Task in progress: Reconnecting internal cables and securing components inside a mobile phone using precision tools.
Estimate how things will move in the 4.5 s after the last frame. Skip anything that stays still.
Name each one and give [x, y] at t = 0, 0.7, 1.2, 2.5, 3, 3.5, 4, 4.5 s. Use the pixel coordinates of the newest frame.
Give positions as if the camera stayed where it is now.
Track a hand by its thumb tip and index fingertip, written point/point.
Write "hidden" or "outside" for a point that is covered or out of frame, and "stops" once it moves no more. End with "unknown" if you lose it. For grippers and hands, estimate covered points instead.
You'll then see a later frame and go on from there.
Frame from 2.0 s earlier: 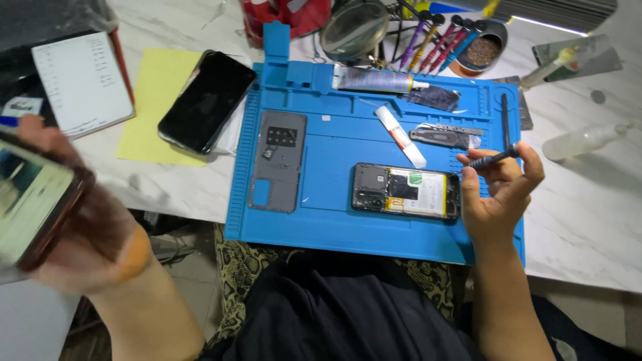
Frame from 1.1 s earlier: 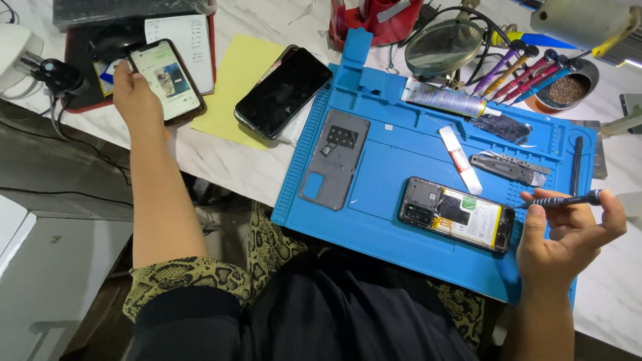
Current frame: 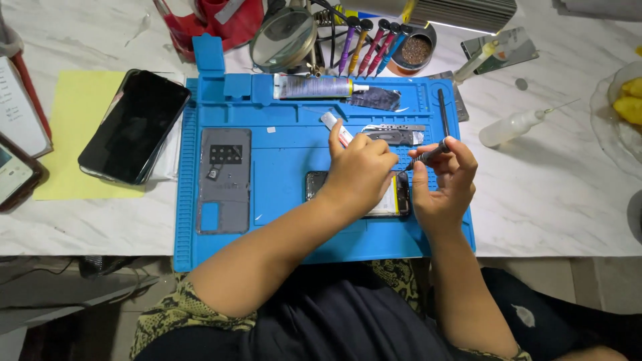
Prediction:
dark precision screwdriver: [428, 155] [427, 152] [399, 128] [408, 119] [407, 121] [406, 124] [409, 118] [413, 119]
opened phone with exposed battery: [358, 194] [356, 193] [344, 173] [344, 166] stops
left hand: [386, 173]/[390, 166] [371, 219]/[396, 168] [358, 202]/[383, 135] [363, 192]/[383, 131] [379, 169]/[376, 136] [376, 159]/[373, 143] stops
right hand: [415, 160]/[449, 138] [411, 161]/[448, 136] [389, 138]/[412, 107] [394, 131]/[423, 103] [401, 131]/[423, 102] [397, 131]/[422, 102] [396, 133]/[422, 102] [401, 131]/[429, 101]

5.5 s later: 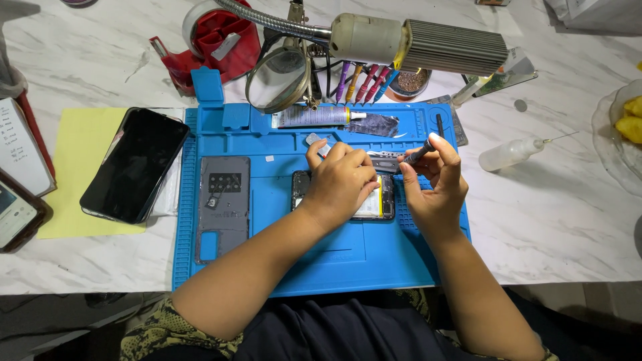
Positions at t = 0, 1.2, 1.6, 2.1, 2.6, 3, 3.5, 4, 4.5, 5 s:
dark precision screwdriver: [416, 154] [407, 160] [414, 153] [413, 154] [412, 159] [416, 155] [418, 149] [401, 137] [406, 127] [408, 160]
right hand: [404, 163]/[433, 137] [404, 166]/[425, 139] [407, 161]/[428, 138] [402, 164]/[428, 138] [403, 163]/[427, 139] [402, 161]/[427, 135] [405, 159]/[419, 140] [438, 140]/[448, 131] [403, 150]/[411, 133] [397, 169]/[426, 146]

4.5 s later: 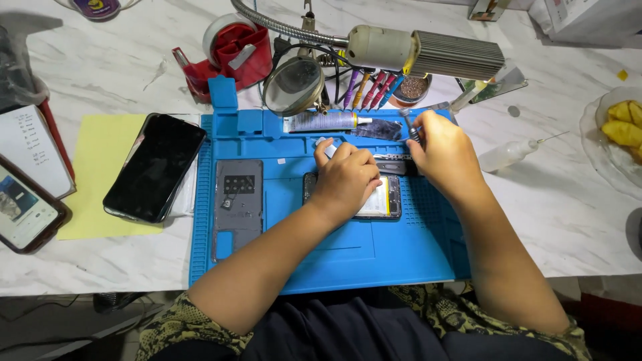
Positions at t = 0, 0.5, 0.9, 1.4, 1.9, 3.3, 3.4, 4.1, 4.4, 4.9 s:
dark precision screwdriver: [412, 129] [417, 157] [419, 154] [427, 149] [430, 148] [425, 155] [416, 160] [423, 153] [426, 148] [416, 156]
right hand: [409, 151]/[416, 135] [406, 167]/[434, 144] [406, 164]/[436, 143] [408, 160]/[445, 140] [412, 156]/[452, 136] [409, 164]/[438, 144] [406, 166]/[437, 147] [407, 163]/[438, 144] [409, 160]/[441, 137] [408, 163]/[435, 138]

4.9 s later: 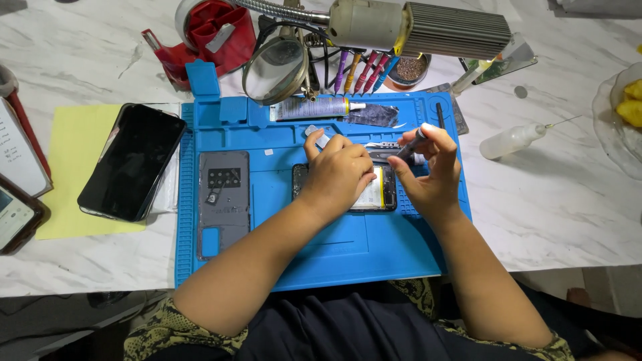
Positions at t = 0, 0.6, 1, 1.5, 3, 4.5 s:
dark precision screwdriver: [408, 148] [419, 140] [416, 141] [414, 144] [408, 148] [414, 145]

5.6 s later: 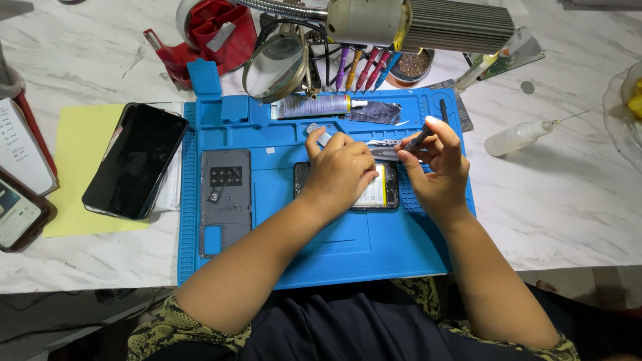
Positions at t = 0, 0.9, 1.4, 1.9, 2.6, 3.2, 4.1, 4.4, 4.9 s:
right hand: [400, 151]/[428, 120] [394, 152]/[426, 124] [399, 151]/[429, 120] [398, 154]/[430, 118] [406, 152]/[429, 122] [406, 151]/[431, 116] [406, 148]/[435, 114] [407, 149]/[440, 116] [403, 158]/[441, 123]

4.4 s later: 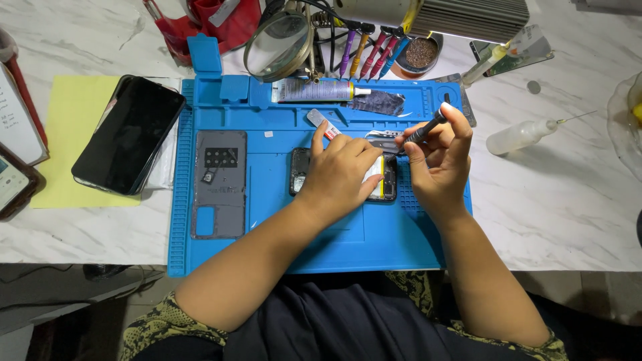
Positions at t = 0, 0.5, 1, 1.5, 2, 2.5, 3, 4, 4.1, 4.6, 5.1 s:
dark precision screwdriver: [421, 130] [417, 139] [407, 141] [405, 147] [409, 145] [412, 147] [402, 151] [402, 149] [406, 142] [398, 151] [404, 149]
left hand: [381, 178]/[378, 154] [372, 159]/[366, 161] [266, 158]/[268, 158] [219, 171]/[219, 164] [225, 172]/[224, 162] [364, 190]/[365, 156] [367, 200]/[368, 152] [367, 199]/[366, 157] stops
right hand: [408, 141]/[444, 107] [403, 149]/[445, 115] [391, 157]/[419, 122] [386, 158]/[422, 123] [389, 157]/[426, 123] [390, 153]/[435, 119] [386, 157]/[424, 125] [394, 159]/[420, 123] [393, 158]/[420, 122] [392, 161]/[414, 124] [410, 155]/[420, 122]

